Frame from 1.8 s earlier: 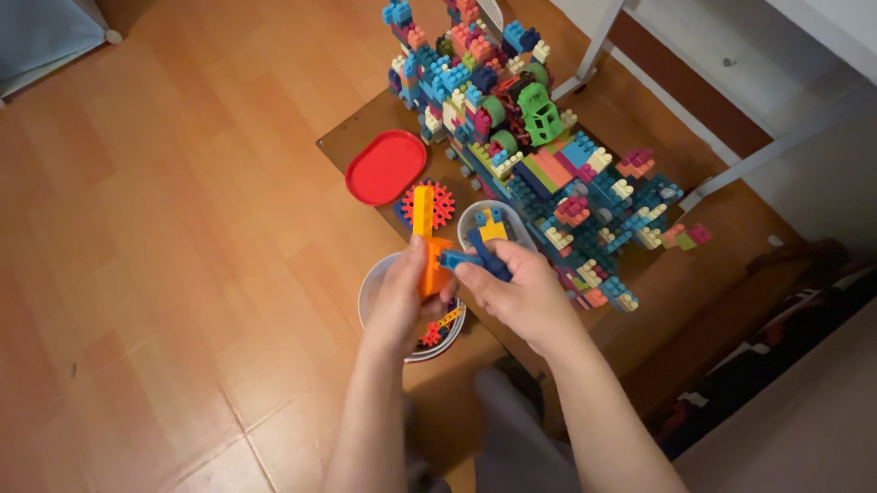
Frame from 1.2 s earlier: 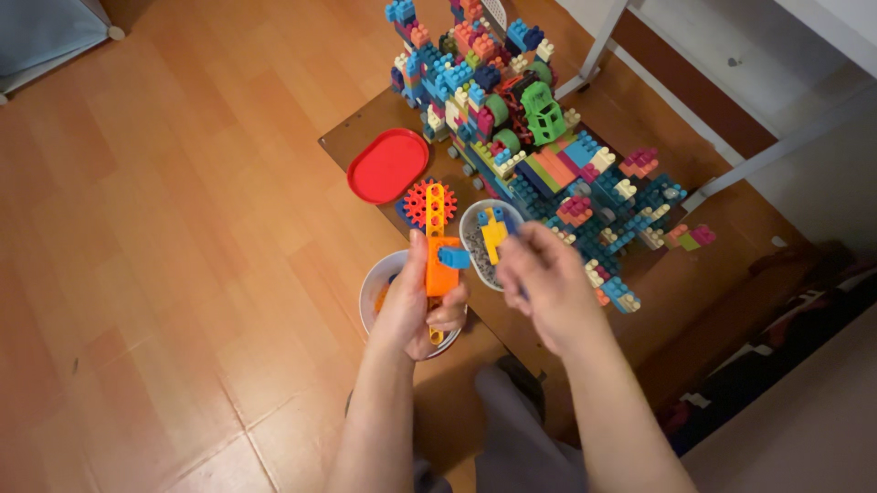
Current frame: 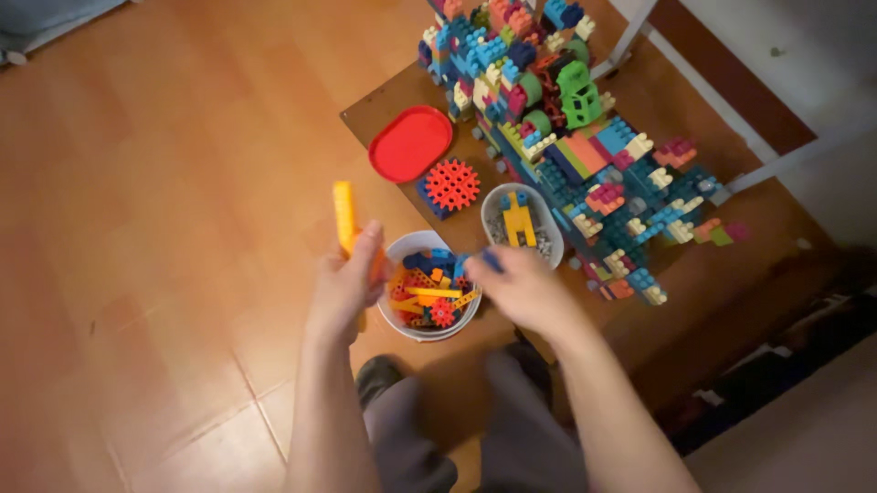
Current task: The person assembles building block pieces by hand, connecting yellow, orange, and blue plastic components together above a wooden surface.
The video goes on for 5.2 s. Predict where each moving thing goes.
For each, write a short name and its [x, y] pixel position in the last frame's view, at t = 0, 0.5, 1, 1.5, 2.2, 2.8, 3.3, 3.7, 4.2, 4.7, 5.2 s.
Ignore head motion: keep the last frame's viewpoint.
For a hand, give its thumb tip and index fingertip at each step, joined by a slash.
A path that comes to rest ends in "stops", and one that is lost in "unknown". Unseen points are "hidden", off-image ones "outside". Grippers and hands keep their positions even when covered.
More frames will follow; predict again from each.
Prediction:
dark blue toy screwdriver: [492, 262] [480, 253] [467, 270] [468, 280] [466, 281] [453, 269] [474, 271] [486, 272] [503, 261] [505, 257] [515, 246]
long yellow perforated beam: [348, 233] [401, 265] [411, 254] [431, 234] [432, 232] [435, 234] [441, 227] [446, 218] [448, 219] [453, 219] [447, 217]
orange rectangular block: [370, 257] [404, 267] [418, 261] [435, 265] [433, 265] [434, 264] [442, 258] [451, 251] [455, 250] stops
left hand: [370, 225]/[372, 246] [378, 230]/[419, 259] [390, 227]/[430, 245] [409, 229]/[436, 249] [413, 229]/[432, 247] [421, 232]/[427, 235] [421, 231]/[429, 244] [426, 227]/[430, 236] [430, 232]/[446, 221] [446, 233]/[453, 217] [433, 227]/[440, 220]
right hand: [469, 264]/[479, 275] [457, 262]/[456, 258] [448, 283]/[442, 248] [456, 286]/[460, 281] [453, 282]/[459, 275] [449, 268]/[464, 280] [463, 257]/[478, 273] [488, 237]/[476, 269] [475, 256]/[492, 248] [485, 262]/[501, 246] [489, 243]/[498, 229]

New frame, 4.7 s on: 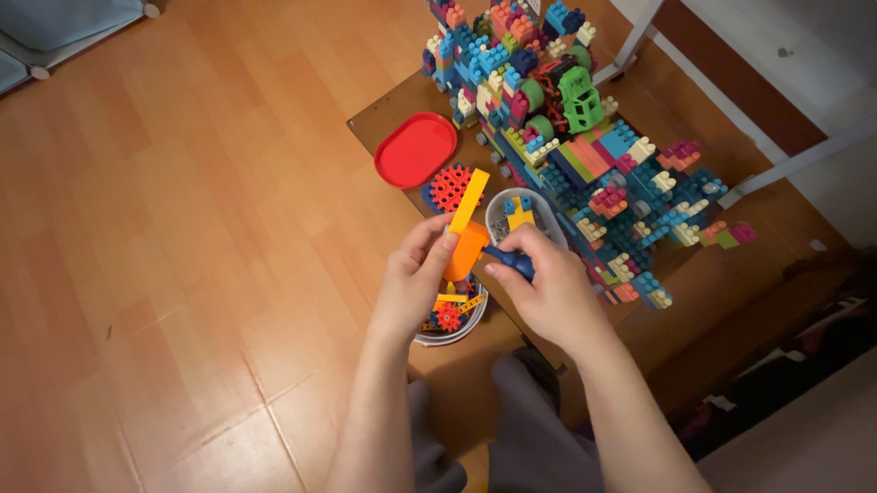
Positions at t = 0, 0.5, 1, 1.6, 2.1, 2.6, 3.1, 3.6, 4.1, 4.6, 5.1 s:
dark blue toy screwdriver: [511, 260] [521, 249] [566, 232] [592, 229] [556, 237] [571, 229] [577, 221] [569, 237] [566, 234] [563, 237] [561, 239]
long yellow perforated beam: [459, 222] [452, 220] [525, 239] [553, 232] [521, 237] [532, 230] [532, 224] [546, 204] [540, 210] [552, 221] [546, 221]
orange rectangular block: [466, 252] [464, 247] [543, 244] [570, 238] [525, 230] [551, 219] [557, 225] [563, 216] [554, 222] [545, 231] [535, 241]
left hand: [451, 236]/[459, 220] [438, 230]/[445, 223] [502, 219]/[506, 228] [513, 223]/[521, 224] [510, 214]/[531, 217] [528, 211]/[535, 214] [530, 206]/[537, 208] [551, 222]/[534, 204] [546, 236]/[532, 217] [550, 234]/[544, 221] [544, 235]/[537, 224]
right hand: [491, 265]/[507, 249] [494, 246]/[504, 232] [538, 238]/[539, 242] [567, 233]/[565, 237] [516, 250]/[546, 238] [542, 226]/[551, 215] [556, 219]/[549, 216] [566, 212]/[561, 210] [548, 222]/[543, 221] [550, 233]/[539, 235] [547, 233]/[536, 234]

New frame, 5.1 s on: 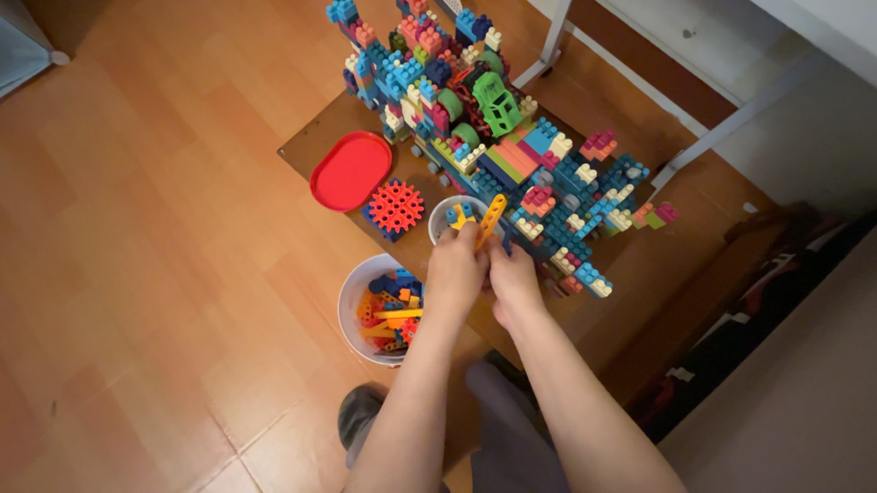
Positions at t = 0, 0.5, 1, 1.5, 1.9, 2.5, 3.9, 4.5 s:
dark blue toy screwdriver: [506, 242] [488, 236] [461, 285] [426, 279] [423, 264] [432, 307] [433, 260] [443, 260]
long yellow perforated beam: [488, 227] [421, 253] [382, 265] [340, 278] [353, 283] [403, 253] [416, 242] [410, 249]
orange rectangular block: [474, 250] [465, 261] [431, 271] [414, 297] [402, 292] stops
left hand: [486, 242]/[478, 231] [414, 253]/[417, 241] [370, 266]/[380, 252] [326, 278]/[337, 265] [338, 287]/[352, 269] [402, 291]/[403, 259] [412, 281]/[412, 266] [400, 280]/[405, 266]
right hand: [492, 238]/[482, 241] [473, 232]/[460, 240] [450, 254]/[428, 249] [408, 297]/[415, 288] [406, 271]/[408, 273] [412, 265]/[410, 281] [428, 265]/[416, 270] [419, 266]/[421, 264]

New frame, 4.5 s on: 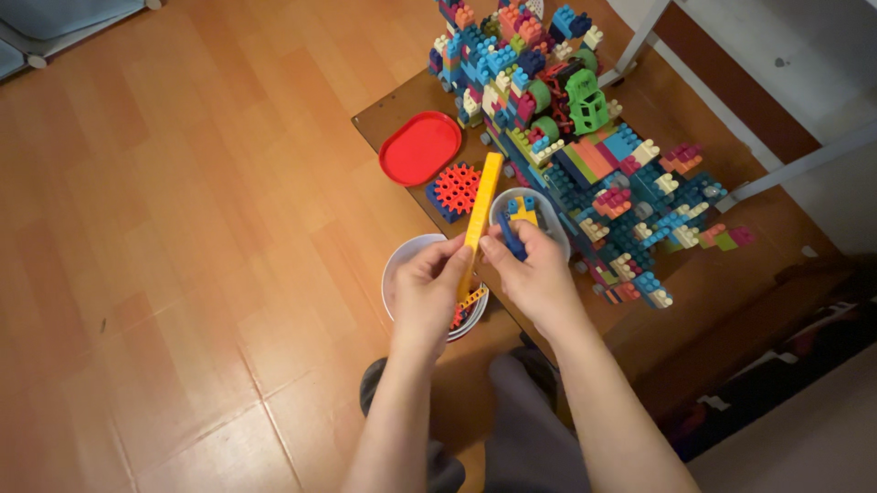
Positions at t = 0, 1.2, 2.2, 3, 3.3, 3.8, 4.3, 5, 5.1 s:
dark blue toy screwdriver: [511, 238] [570, 228] [553, 231] [501, 252] [502, 255] [498, 260] [508, 266] [526, 286] [521, 282]
long yellow perforated beam: [478, 222] [548, 221] [464, 235] [414, 286] [414, 286] hidden hidden hidden hidden
yellow beam assembly with orange and blue pieces: [470, 297] [470, 297] [470, 297] [470, 297] [420, 283] [397, 282] [429, 291] [481, 266] [474, 264]
small red gear: [458, 316] [458, 316] [458, 316] hidden hidden [404, 297] [421, 284] [474, 226] [469, 225]
left hand: [466, 250]/[471, 238] [531, 246]/[537, 253] [446, 249]/[453, 249] [467, 307]/[460, 298] [462, 309]/[462, 302] [384, 246]/[391, 246] [403, 237]/[436, 222] [453, 216]/[474, 205] [452, 218]/[470, 204]
right hand: [487, 240]/[487, 239] [548, 229]/[548, 237] [540, 233]/[535, 242] [485, 253]/[487, 260] [488, 258]/[490, 267] [481, 263]/[486, 276] [477, 283]/[496, 263] [508, 245]/[494, 259] [509, 245]/[500, 257]

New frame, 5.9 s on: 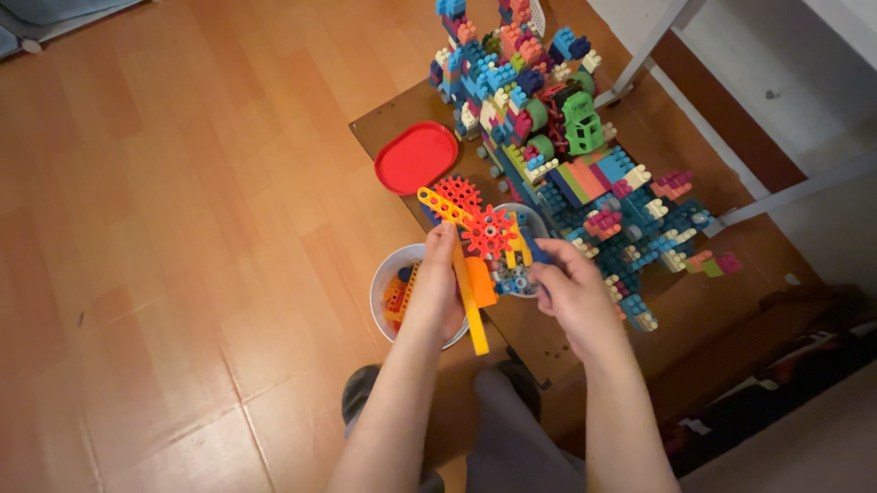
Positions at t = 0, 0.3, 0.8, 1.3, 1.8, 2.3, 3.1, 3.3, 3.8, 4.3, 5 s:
dark blue toy screwdriver: [532, 246] [536, 253] [534, 246] [537, 249] [526, 264] [526, 275] [553, 245] [547, 252] [545, 258] [561, 245] [552, 253]
yellow beam assembly with orange and blue pieces: [467, 274] [465, 272] [447, 266] [452, 268] [463, 260] [456, 245] [479, 214] [484, 216] [487, 213] [494, 216] [495, 257]
small red gear: [489, 231] [489, 229] [466, 221] [477, 229] [495, 231] [500, 241] [523, 216] [527, 215] [526, 216] [537, 223] [536, 235]
left hand: [448, 222]/[462, 225] [466, 228]/[462, 222] [450, 222]/[446, 217] [446, 224]/[458, 214] [483, 250]/[466, 215] [496, 260]/[486, 225] [513, 233]/[508, 200] [516, 234]/[512, 200] [515, 231]/[510, 202] [527, 235]/[522, 209] [528, 223]/[529, 219]
right hand: [535, 268]/[531, 247] [529, 263]/[525, 238] [528, 258]/[525, 237] [531, 255]/[523, 239] [517, 265]/[519, 252] [528, 260]/[516, 270] [536, 237]/[540, 234] [548, 234]/[535, 246] [545, 239]/[538, 250] [550, 251]/[553, 247] [547, 250]/[557, 245]

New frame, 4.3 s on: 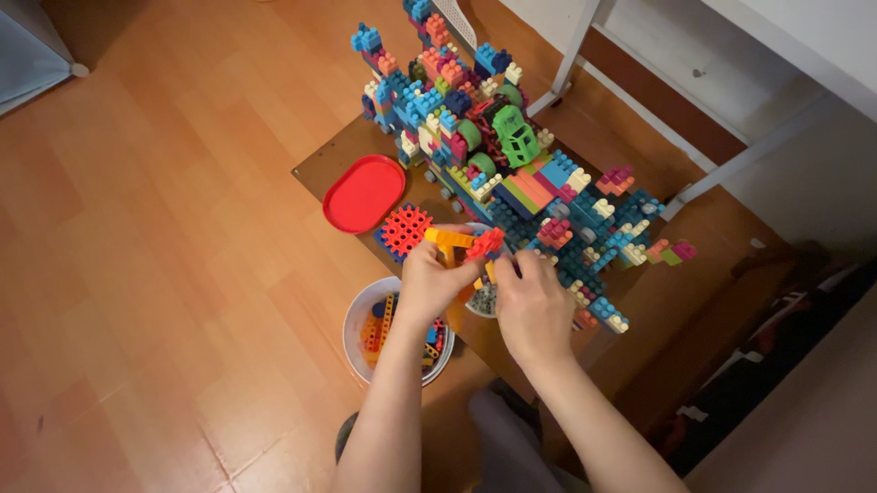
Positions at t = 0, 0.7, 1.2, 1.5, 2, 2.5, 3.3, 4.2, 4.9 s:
dark blue toy screwdriver: [513, 264] [507, 272] [506, 274] [526, 272] [520, 276] [519, 274] [520, 286] [468, 281] [503, 274]
yellow beam assembly with orange and blue pieces: [448, 244] [458, 284] [455, 287] [451, 287] [459, 279] [464, 270] [430, 298] [388, 318] [448, 282]
small red gear: [485, 246] [487, 259] [490, 260] [500, 261] [498, 278] [498, 280] [499, 271] hidden hidden
left hand: [480, 259]/[472, 234] [480, 247]/[480, 242] [475, 244]/[478, 246] [485, 261]/[479, 254] [487, 281]/[477, 277] [488, 286]/[477, 279] [400, 227]/[452, 251] [364, 252]/[412, 273] [450, 239]/[479, 243]
right hand: [504, 272]/[506, 268] [502, 271]/[511, 264] [478, 276]/[497, 250] [502, 269]/[499, 270] [500, 280]/[498, 282] [500, 277]/[501, 276] [510, 272]/[501, 267] [446, 284]/[446, 276] [498, 279]/[497, 281]

